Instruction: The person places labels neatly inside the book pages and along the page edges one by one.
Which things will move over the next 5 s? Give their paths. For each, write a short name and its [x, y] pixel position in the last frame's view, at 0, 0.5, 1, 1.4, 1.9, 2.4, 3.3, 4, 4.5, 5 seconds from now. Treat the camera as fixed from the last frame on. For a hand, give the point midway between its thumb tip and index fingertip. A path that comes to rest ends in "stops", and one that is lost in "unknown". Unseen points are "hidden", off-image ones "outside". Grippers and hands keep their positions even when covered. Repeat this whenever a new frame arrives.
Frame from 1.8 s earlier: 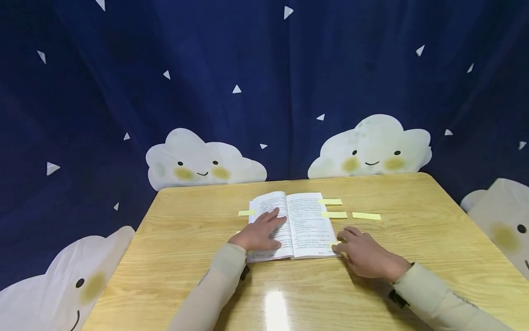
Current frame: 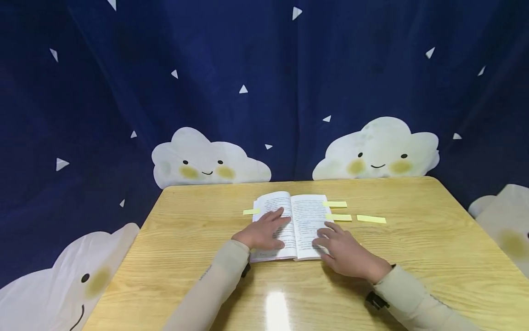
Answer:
paperback book with pink and blue cover: [294, 227] [294, 227] [294, 227] [294, 227] [294, 225] [293, 222] [302, 223] stops
left hand: [290, 231] [284, 223] [237, 215] [238, 232] [249, 227] [263, 224] [296, 227] [305, 230] [306, 241] [301, 244]
right hand: [319, 246] [292, 241] [294, 241] [294, 241] [292, 234] [289, 229] [299, 223] [303, 227] [320, 241] [337, 252]

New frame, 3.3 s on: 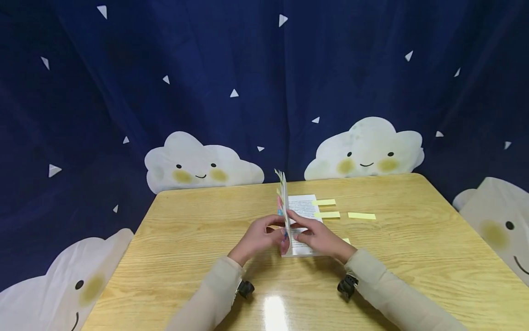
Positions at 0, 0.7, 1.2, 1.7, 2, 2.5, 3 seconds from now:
left hand: [289, 225] [297, 229] [299, 239] [295, 242] [296, 242] [293, 237] unknown
right hand: [292, 222] [296, 225] [313, 239] [329, 248] [314, 238] [314, 241] unknown

